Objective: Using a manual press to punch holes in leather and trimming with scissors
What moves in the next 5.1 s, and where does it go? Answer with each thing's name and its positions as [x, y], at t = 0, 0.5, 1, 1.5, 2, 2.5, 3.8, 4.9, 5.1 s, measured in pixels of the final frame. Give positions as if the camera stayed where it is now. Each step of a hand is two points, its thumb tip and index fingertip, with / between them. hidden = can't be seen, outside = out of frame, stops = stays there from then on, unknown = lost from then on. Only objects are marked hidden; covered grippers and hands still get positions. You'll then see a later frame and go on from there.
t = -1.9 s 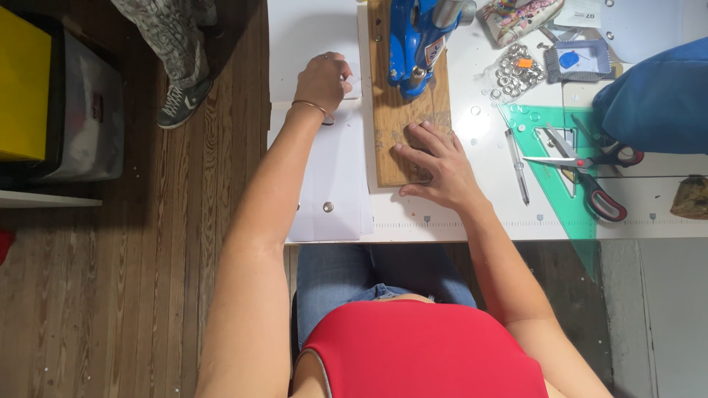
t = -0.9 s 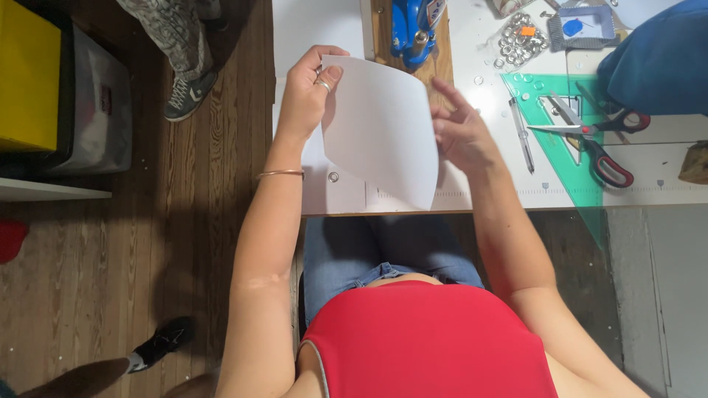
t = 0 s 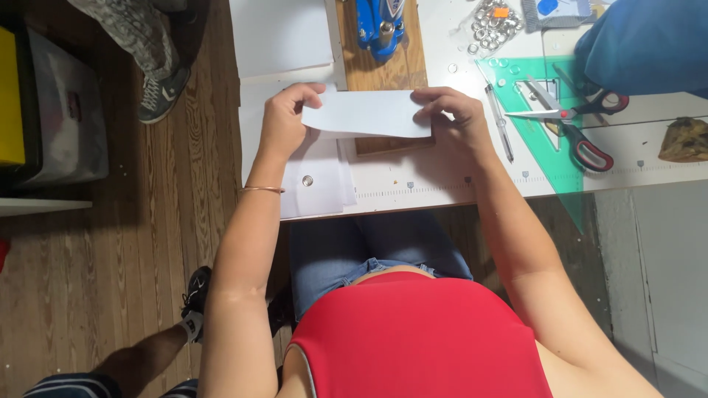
white paper sheet: [367, 113] [366, 114] [367, 115] [366, 114] [368, 114] [369, 114] [373, 139] stops
left hand: [312, 103]/[318, 107] [382, 130]/[396, 123] [378, 129]/[397, 128] [380, 131]/[397, 128] [382, 134]/[384, 87] [385, 136]/[387, 97] [382, 147]/[399, 130] stops
right hand: [426, 114]/[417, 115] [438, 110]/[418, 115] [431, 111]/[419, 114] [428, 122]/[411, 115] [385, 123]/[382, 94] [412, 122]/[421, 87] [434, 140]/[426, 113] [566, 137]/[562, 129] [571, 125]/[569, 113]

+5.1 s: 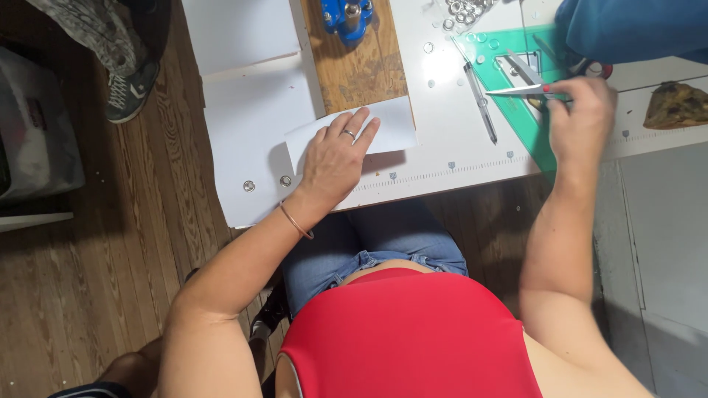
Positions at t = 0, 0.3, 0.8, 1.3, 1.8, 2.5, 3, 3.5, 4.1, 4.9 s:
red and black scissors: [547, 88] [539, 78] [578, 60] [508, 76] [463, 88] [461, 82] [461, 83] [423, 103] [418, 107] [420, 111]
silver pen: [480, 103] [475, 108] [462, 123] stops
green transparent set square: [525, 88] [518, 98] [502, 104] stops
left hand: [356, 144]/[374, 121] [356, 144]/[373, 122] [352, 143]/[373, 121] [355, 142]/[372, 125] [356, 144]/[372, 127] [357, 143]/[372, 122] [356, 141]/[371, 123] [358, 143]/[372, 134] [361, 140]/[362, 123] [364, 139]/[363, 147]
right hand: [554, 102]/[552, 90] [538, 93]/[532, 77] [574, 65]/[586, 20] [456, 81]/[470, 81] [419, 98]/[431, 92] [419, 87]/[427, 83] [414, 91]/[422, 87] [386, 115]/[390, 106] [389, 117]/[392, 112] [390, 118]/[394, 114]

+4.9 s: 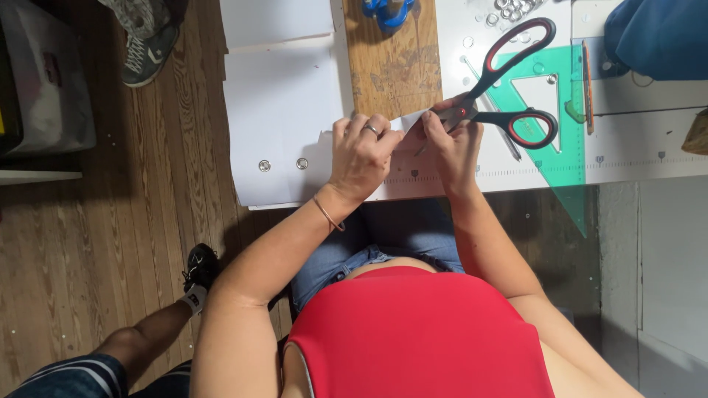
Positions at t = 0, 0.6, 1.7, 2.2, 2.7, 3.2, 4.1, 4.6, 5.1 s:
red and black scissors: [462, 111] [462, 106] [454, 112] [452, 115] [451, 119] [446, 122] [444, 120] [449, 120] [477, 105]
left hand: [396, 132]/[394, 141] [387, 118]/[380, 108] [393, 123]/[385, 123] [401, 124]/[390, 124] [402, 124]/[392, 126] [405, 124]/[393, 126] [404, 126]/[393, 128] [395, 129]/[386, 121] [388, 126]/[391, 120]
right hand: [426, 113]/[431, 110] [427, 111]/[432, 105] [423, 113]/[425, 108] [427, 113]/[429, 109] [425, 112]/[426, 111] [425, 113]/[428, 113] [423, 119]/[426, 120] [422, 119]/[425, 116] [445, 104]/[446, 111]

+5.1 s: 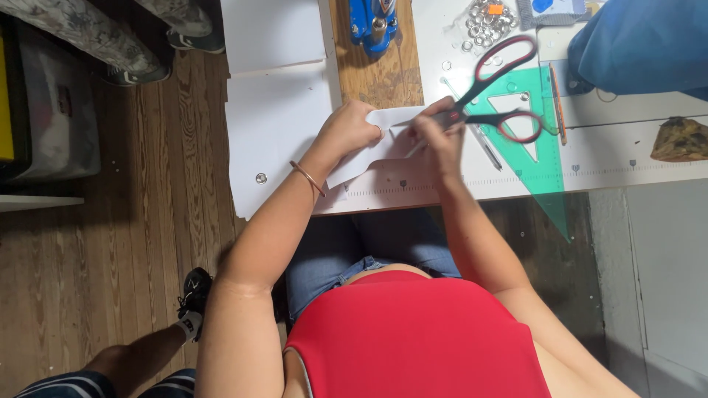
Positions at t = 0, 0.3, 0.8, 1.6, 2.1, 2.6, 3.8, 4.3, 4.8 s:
white paper sheet: [374, 140] [376, 131] [382, 120] [363, 80] [326, 97] [353, 14] [352, 27] stops
red and black scissors: [454, 117] [505, 94] stops
left hand: [375, 139]/[378, 135] [373, 128]/[377, 125] [387, 115]/[392, 114] [358, 125]/[355, 110] [312, 128]/[305, 103] [338, 46]/outside [384, 34]/[378, 18] [380, 30]/[378, 21] [380, 29]/[376, 21]
right hand: [424, 116]/[426, 123] [491, 96]/[498, 113] [423, 134]/[418, 113] [435, 98]/[439, 96] [383, 102]/[378, 83] [390, 28]/[395, 8] [389, 22]/[390, 2] stops

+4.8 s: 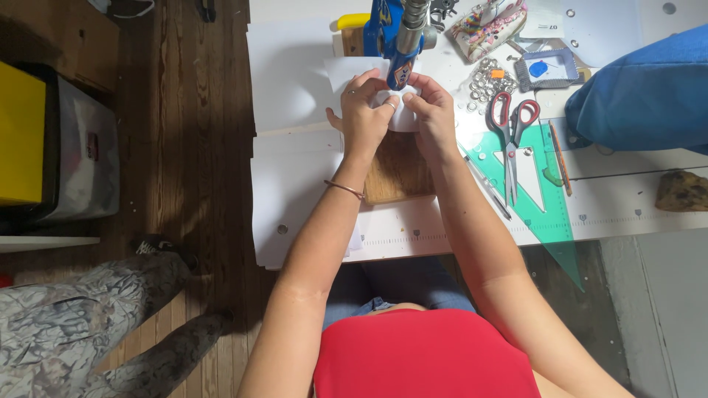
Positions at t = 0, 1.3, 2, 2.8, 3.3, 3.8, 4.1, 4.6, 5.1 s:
metal press lever with blue grip: hidden outside outside hidden hidden outside outside [479, 58] [474, 85]
right hand: [403, 95]/[404, 77] [399, 91]/[403, 73] [441, 49]/[434, 23] unknown

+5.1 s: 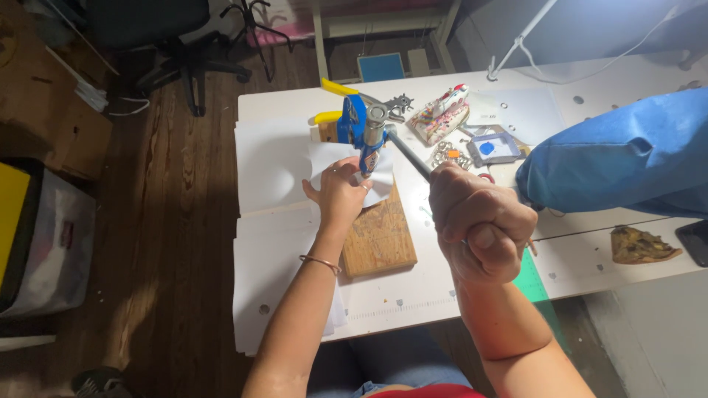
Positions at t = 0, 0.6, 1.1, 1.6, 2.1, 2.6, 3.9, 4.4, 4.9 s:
white paper sheet: [351, 175] [353, 176] [352, 177] [353, 177] [354, 180] [354, 199] [343, 165] [346, 170] [352, 169]
metal press lever with blue grip: [427, 172] [431, 182] [429, 175] [382, 60] stops
left hand: [371, 183]/[362, 170] [374, 180]/[361, 171] [376, 179]/[361, 172] [369, 180]/[361, 172] [352, 175]/[304, 165] [366, 213]/[364, 197] [343, 182]/[332, 171] [336, 172]/[302, 139] [371, 176]/[362, 168]
right hand: [474, 244]/[449, 242] [480, 263]/[450, 253] [488, 253]/[453, 241] [404, 158]/[404, 144] [386, 180]/[388, 171] [389, 205]/[388, 188] [386, 181]/[387, 158] [380, 168]/[393, 153] [380, 169]/[392, 155]

